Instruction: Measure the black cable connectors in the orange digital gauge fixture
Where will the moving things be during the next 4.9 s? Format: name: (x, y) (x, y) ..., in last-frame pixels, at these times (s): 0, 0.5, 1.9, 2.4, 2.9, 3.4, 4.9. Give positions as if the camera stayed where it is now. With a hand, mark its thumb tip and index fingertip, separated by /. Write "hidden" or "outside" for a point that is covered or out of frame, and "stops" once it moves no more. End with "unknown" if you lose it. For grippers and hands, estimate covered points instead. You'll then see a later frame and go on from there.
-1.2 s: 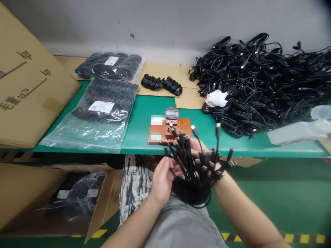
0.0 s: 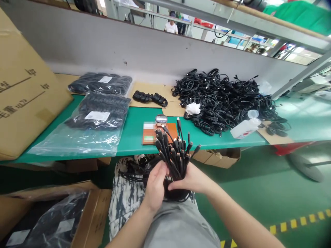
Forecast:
bundle of black cables: (177, 167) (178, 163) (186, 157) (186, 155) (185, 154) (183, 155) (183, 162)
left hand: (165, 163)/(168, 174) (163, 162)/(168, 166) (167, 144)/(167, 157) (167, 143)/(167, 156) (166, 142)/(165, 156) (165, 141)/(164, 155) (155, 148)/(154, 151)
right hand: (169, 189)/(169, 167) (172, 176)/(170, 168) (179, 163)/(176, 156) (180, 160)/(175, 154) (179, 160)/(175, 155) (179, 161)/(177, 160) (177, 169)/(172, 160)

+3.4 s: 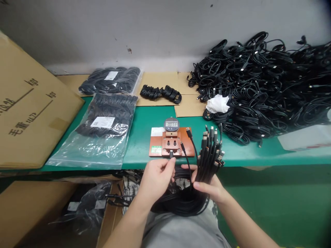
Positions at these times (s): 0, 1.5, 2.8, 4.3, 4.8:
bundle of black cables: (201, 179) (200, 186) (194, 189) (207, 178) (205, 177)
left hand: (176, 158)/(174, 177) (161, 171)/(161, 170) (172, 166)/(172, 180) (173, 163)/(179, 176) (174, 158)/(181, 172)
right hand: (194, 186)/(192, 180) (192, 195)/(185, 178) (185, 200)/(182, 189) (201, 182)/(199, 174) (201, 182)/(199, 174)

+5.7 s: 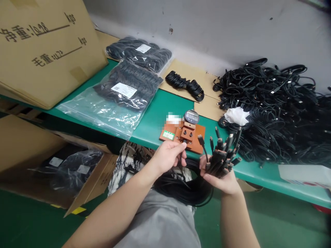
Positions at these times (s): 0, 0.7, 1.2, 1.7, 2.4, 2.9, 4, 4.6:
bundle of black cables: (211, 172) (211, 171) (207, 175) (202, 186) (204, 192) (206, 183) (209, 173) (209, 173)
left hand: (187, 144)/(186, 158) (188, 145)/(187, 160) (143, 191)/(143, 201) (167, 205)/(168, 211) (185, 177)/(178, 175) (197, 178)/(194, 181) (183, 153)/(176, 165) (186, 153)/(174, 163)
right hand: (203, 176)/(204, 166) (202, 175)/(202, 163) (202, 177)/(203, 170) (194, 185)/(193, 178) (196, 187)/(194, 179) (194, 182)/(195, 169) (201, 174)/(200, 170) (201, 172)/(199, 167)

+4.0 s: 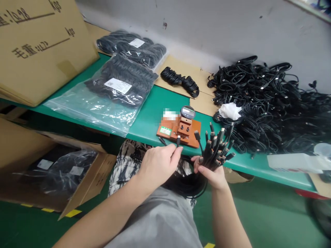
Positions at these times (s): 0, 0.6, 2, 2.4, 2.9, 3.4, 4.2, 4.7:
left hand: (180, 148)/(174, 160) (184, 148)/(172, 158) (187, 141)/(176, 155) (186, 141)/(177, 155) (186, 141)/(176, 155) (187, 141)/(177, 155) (185, 144)/(175, 158) (172, 159)/(168, 171)

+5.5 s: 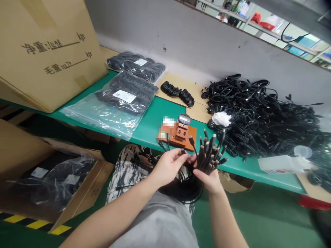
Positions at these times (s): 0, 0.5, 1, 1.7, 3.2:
left hand: (190, 156)/(191, 158) (184, 146)/(182, 157) (185, 143)/(182, 155) (184, 142)/(181, 154) (182, 141)/(181, 151)
right hand: (193, 170)/(194, 164) (194, 170)/(194, 167) (196, 163)/(195, 163) (196, 169)/(195, 169) (193, 163)/(193, 167)

